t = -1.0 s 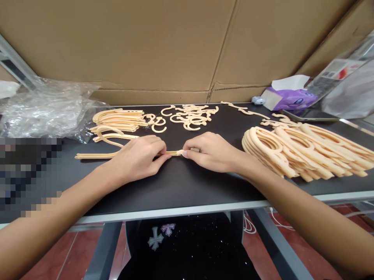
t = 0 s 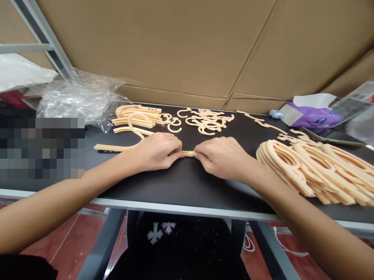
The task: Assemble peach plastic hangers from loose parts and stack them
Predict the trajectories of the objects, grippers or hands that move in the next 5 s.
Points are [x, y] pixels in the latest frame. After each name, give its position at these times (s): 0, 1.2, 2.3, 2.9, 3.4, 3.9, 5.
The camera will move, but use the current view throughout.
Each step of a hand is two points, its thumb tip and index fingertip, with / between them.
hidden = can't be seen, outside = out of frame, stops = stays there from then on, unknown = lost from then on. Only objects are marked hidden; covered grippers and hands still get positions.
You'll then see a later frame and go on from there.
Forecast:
peach folding hanger: [142, 145] [145, 146] [157, 158] [154, 156] [173, 131] [180, 139] [184, 141]
peach notched hanger end piece: [196, 154] [216, 155] [216, 155] [217, 157] [228, 143] [233, 137] [237, 129]
peach notched hanger end piece: [270, 127] [269, 125] [183, 114] [120, 125] [138, 139] [140, 140] [134, 152]
left hand: [183, 154]/[176, 156] [187, 156]/[186, 157] [182, 134]/[177, 118] [130, 127]/[127, 124] [143, 146]/[139, 145] [147, 145]/[143, 145] [140, 144]/[134, 147]
right hand: [199, 154]/[204, 163] [270, 121]/[271, 121] [182, 115]/[178, 122] [145, 163]/[145, 161] [170, 136]/[161, 137] [166, 140]/[169, 142] [170, 144]/[171, 148]

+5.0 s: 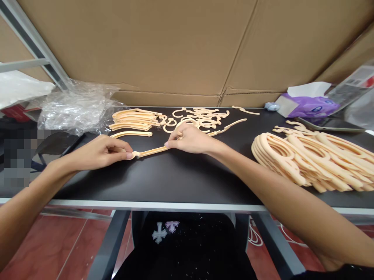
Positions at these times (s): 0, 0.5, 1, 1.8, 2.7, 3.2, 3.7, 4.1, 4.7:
peach folding hanger: [178, 141] [180, 138] [179, 137] [159, 106] [162, 107] [163, 105] [164, 104] [148, 126] [148, 123]
peach notched hanger end piece: [229, 125] [228, 124] [227, 124] hidden [185, 105] hidden hidden hidden hidden
peach notched hanger end piece: [130, 155] [132, 156] [123, 150] [109, 141] [111, 139] [109, 138] [106, 142] [113, 149] [113, 147]
left hand: [136, 147]/[131, 150] [136, 158]/[134, 164] unknown
right hand: [166, 145]/[167, 148] [166, 145]/[169, 149] [167, 145]/[179, 148] [169, 121]/[176, 121] [204, 86]/[191, 96] [192, 97]/[194, 110] [194, 99]/[196, 110] [177, 109]/[182, 121] [181, 111]/[181, 121]

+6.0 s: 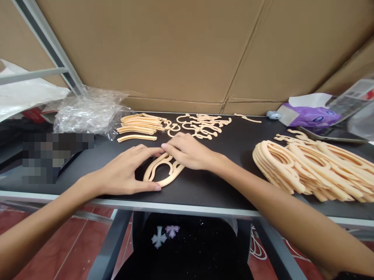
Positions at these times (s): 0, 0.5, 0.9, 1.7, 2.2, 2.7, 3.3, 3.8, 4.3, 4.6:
peach folding hanger: [164, 167] [169, 153] [173, 152] [172, 150] stops
peach notched hanger end piece: hidden [174, 166] [170, 165] [164, 161] [160, 159] [161, 159] [160, 158] [160, 158] [159, 156] [160, 155]
left hand: [159, 186]/[163, 154] [169, 166]/[175, 163] [169, 164]/[172, 161] [163, 157]/[167, 154] [156, 154]/[163, 151] [162, 153]/[163, 152] [163, 160]/[165, 149] [165, 167]/[168, 152] [167, 162]/[168, 145] [169, 162]/[167, 145]
right hand: [162, 147]/[166, 157] [179, 150]/[179, 151] [183, 153]/[176, 150] [186, 153]/[174, 154] [181, 154]/[169, 156] [183, 155]/[170, 159] [183, 155]/[171, 160] [184, 156]/[171, 160] [186, 141]/[176, 142] [186, 145]/[182, 151]

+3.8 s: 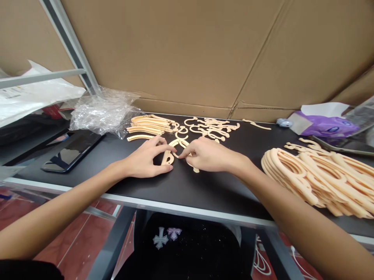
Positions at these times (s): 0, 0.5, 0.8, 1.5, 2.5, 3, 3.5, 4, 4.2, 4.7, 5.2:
peach folding hanger: [179, 152] [180, 150] [180, 151] [179, 151] [188, 162] [188, 161] [209, 170] [243, 174] [252, 171] stops
peach notched hanger end piece: [168, 159] [167, 156] [167, 155] [169, 157] [182, 171] hidden hidden hidden hidden hidden hidden
left hand: [172, 168]/[175, 153] [175, 162]/[175, 146] [176, 162]/[175, 146] [176, 167]/[171, 149] [176, 173]/[186, 164] [174, 177]/[186, 165] [174, 176]/[185, 161] [174, 176]/[183, 162] [174, 176]/[183, 162] [165, 152]/[169, 152] [151, 141]/[154, 139]
right hand: [191, 158]/[178, 161] [194, 143]/[184, 143] [193, 147]/[189, 153] [189, 152]/[182, 158] [192, 167]/[196, 159] [185, 176]/[191, 154] [222, 188]/[218, 178] [240, 195]/[238, 181] [242, 191]/[244, 175] [167, 181]/[168, 181] [157, 166]/[162, 168]

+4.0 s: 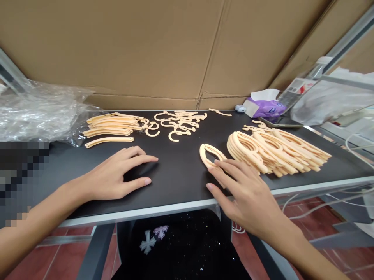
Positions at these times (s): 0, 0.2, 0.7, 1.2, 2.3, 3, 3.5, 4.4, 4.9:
peach folding hanger: [213, 161] [220, 157] stops
curved peach hanger arm: [109, 139] [109, 139] [109, 139] [112, 142] [127, 151] stops
bunch of peach hanger end pieces: [253, 128] [253, 128] [253, 128] [253, 128] [253, 128] [253, 128] [237, 128] [221, 128] [221, 128]
left hand: [148, 179]/[157, 161] [148, 179]/[157, 162] [135, 155]/[141, 154] [117, 146]/[122, 142] [130, 150]/[135, 149] [132, 152]/[136, 149] stops
right hand: [213, 182]/[210, 169] [214, 177]/[215, 162] [140, 187]/[143, 186] [126, 173]/[134, 173] [137, 161]/[138, 158] [252, 102]/[262, 114] unknown

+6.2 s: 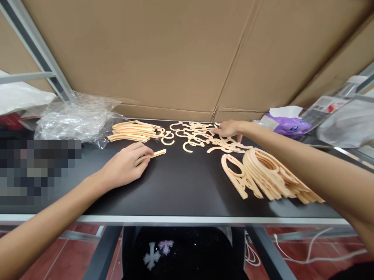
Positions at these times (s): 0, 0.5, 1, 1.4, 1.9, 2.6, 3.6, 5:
peach folding hanger: [236, 173] [236, 173] [236, 173] [236, 173] [236, 173] [242, 177] [259, 175] hidden
stack of folded peach hangers: [280, 176] [280, 176] [280, 176] [280, 176] [280, 176] [305, 174] [314, 173] [314, 153]
bunch of peach hanger end pieces: [227, 144] [219, 144] [217, 145] [216, 145] [218, 141] stops
left hand: [150, 158]/[152, 157] [150, 158]/[152, 157] [150, 158]/[152, 156] [151, 157]/[153, 156] [170, 166]/[176, 162] [244, 190]/[251, 169] [287, 203]/[286, 167] [281, 159]/[270, 138]
right hand: [204, 135]/[216, 132] [216, 140]/[221, 127] [222, 156]/[214, 127] [230, 155]/[218, 134] [257, 127]/[255, 122] [363, 169]/[346, 166] [347, 166]/[347, 167] unknown

